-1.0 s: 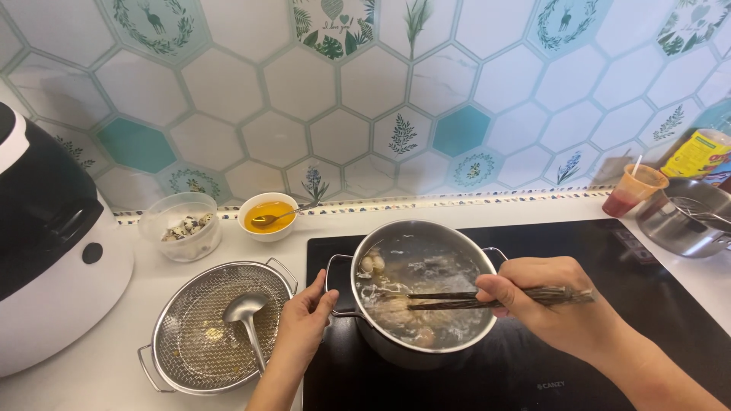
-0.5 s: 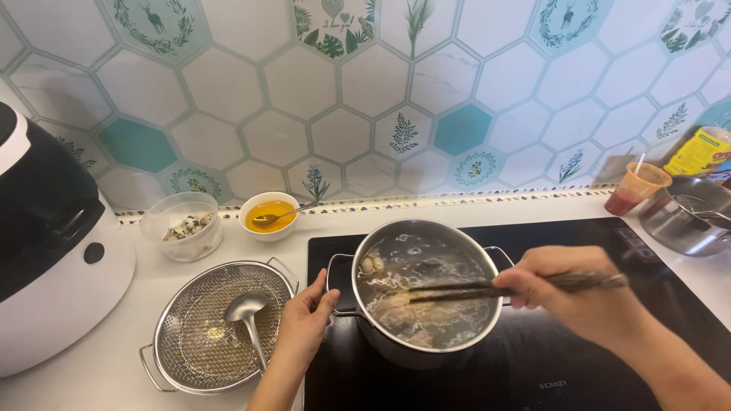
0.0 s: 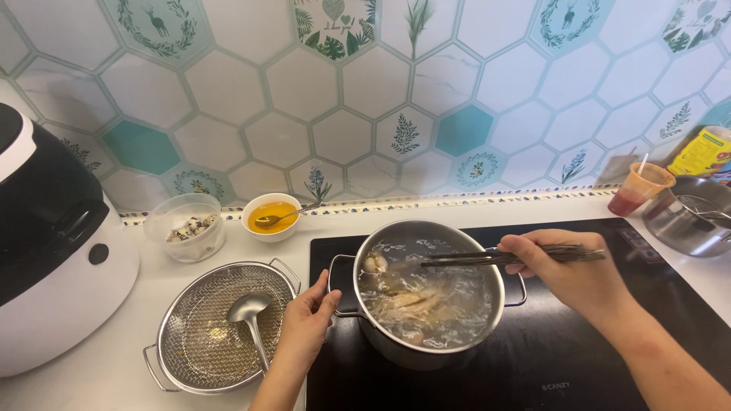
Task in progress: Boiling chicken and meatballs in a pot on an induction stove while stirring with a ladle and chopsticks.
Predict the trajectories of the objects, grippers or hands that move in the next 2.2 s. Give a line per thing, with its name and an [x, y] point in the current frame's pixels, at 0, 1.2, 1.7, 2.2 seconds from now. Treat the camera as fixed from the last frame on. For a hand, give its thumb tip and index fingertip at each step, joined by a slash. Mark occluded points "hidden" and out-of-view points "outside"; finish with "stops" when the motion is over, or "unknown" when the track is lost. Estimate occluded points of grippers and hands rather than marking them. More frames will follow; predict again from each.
pair of dark wooden chopsticks: [512, 257] [467, 259] [523, 248] [489, 267]
right hand: [512, 244]/[503, 244] [464, 252]/[455, 251] [514, 231]/[508, 233] [507, 243]/[490, 261]

